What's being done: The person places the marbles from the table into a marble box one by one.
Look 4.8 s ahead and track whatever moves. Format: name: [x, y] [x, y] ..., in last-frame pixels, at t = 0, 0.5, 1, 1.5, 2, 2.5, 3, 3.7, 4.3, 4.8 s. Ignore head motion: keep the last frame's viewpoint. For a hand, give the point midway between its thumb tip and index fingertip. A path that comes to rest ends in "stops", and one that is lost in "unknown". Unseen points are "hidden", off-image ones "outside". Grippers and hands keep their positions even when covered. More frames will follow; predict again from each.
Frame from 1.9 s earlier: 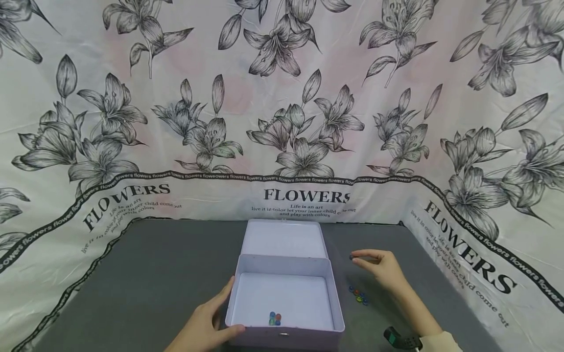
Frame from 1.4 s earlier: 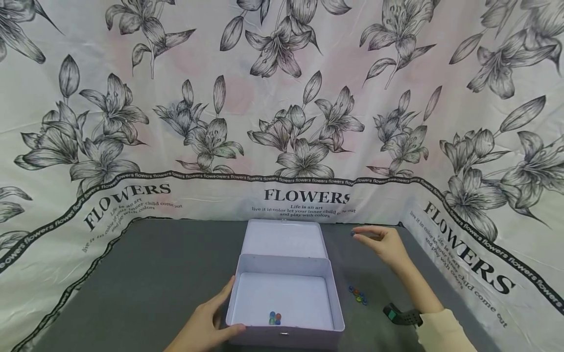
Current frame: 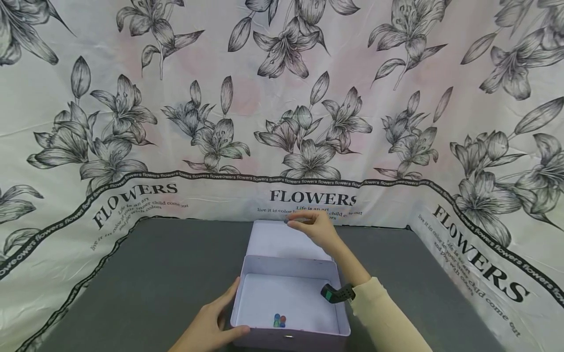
blue glass marble: [286, 221] [272, 236] [259, 260] [256, 291] [287, 321] stops
right hand: [292, 221] [279, 236] [265, 259] [263, 287] [263, 270] [310, 234] [358, 251] [373, 286] [372, 296] [372, 295]

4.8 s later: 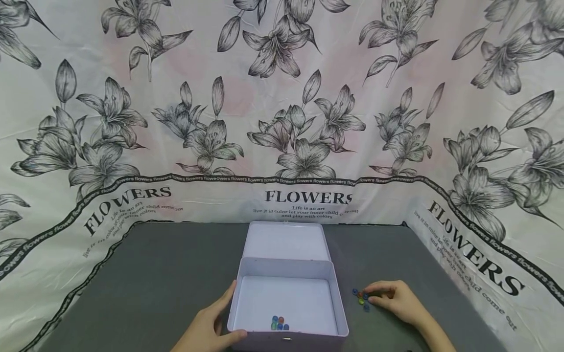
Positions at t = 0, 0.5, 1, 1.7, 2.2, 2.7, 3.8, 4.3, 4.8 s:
blue glass marble: [366, 296] [363, 293] [363, 278] [358, 242] [326, 230] [290, 218] [256, 260] [254, 269] [253, 304]
right hand: [369, 294] [368, 291] [368, 277] [363, 240] [332, 230] [297, 219] [266, 257] [264, 267] [262, 299]

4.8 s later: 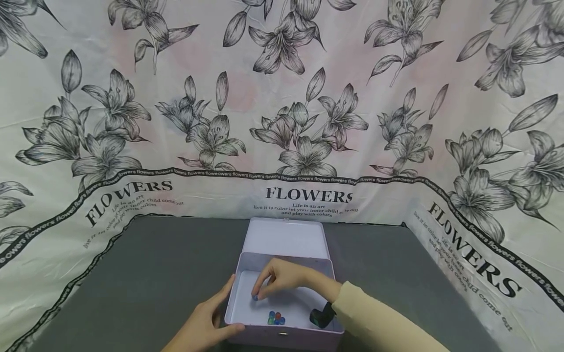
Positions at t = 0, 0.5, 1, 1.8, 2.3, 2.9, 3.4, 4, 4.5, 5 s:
blue glass marble: [255, 297] [267, 320] stops
red glass marble: [357, 294] [357, 294] [357, 294] [357, 294] [357, 294] [357, 294] [361, 291] [361, 291] [357, 281] [344, 254]
right hand: [261, 295] [261, 289] [280, 253] [361, 269] [361, 294] [364, 295] [365, 290] [365, 289] [362, 280] [348, 254]

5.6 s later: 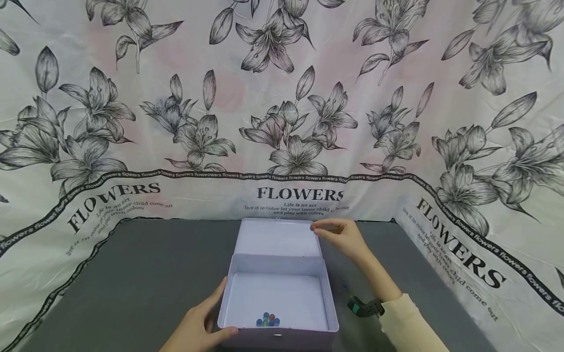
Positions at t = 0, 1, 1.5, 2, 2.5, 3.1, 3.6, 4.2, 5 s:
red glass marble: [313, 227] [279, 219] [259, 249] [254, 273] [255, 295] [269, 315] stops
right hand: [317, 227] [285, 220] [264, 248] [259, 272] [260, 286] [267, 262] [321, 243] [356, 270] [358, 291]

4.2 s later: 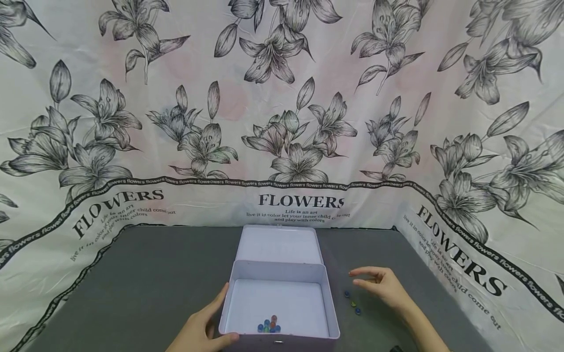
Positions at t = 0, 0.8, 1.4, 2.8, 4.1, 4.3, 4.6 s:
yellow glass marble: [353, 304] [355, 302] [354, 300] [348, 243] [278, 224] [272, 228] [257, 251]
right hand: [357, 276] [360, 297] [358, 299] [352, 243] [284, 223] [279, 229] [265, 249]

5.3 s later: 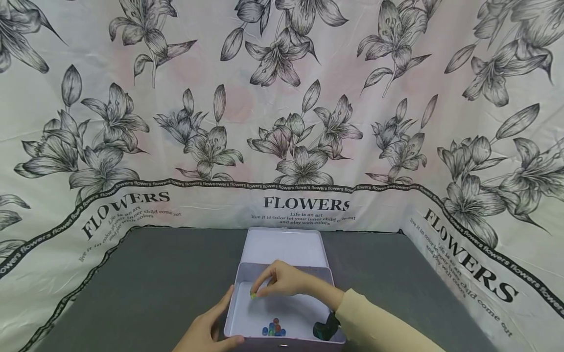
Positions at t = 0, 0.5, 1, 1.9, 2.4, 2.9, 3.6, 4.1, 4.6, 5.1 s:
yellow glass marble: [253, 294] [258, 311] [275, 317] stops
blue glass marble: [353, 298] [353, 298] [353, 298] [353, 298] [353, 298] [353, 295] [354, 294] [348, 283] [350, 242] [330, 235]
right hand: [260, 292] [263, 302] [266, 277] [348, 275] [353, 292] [355, 294] [356, 293] [351, 282] [353, 242] [334, 235]

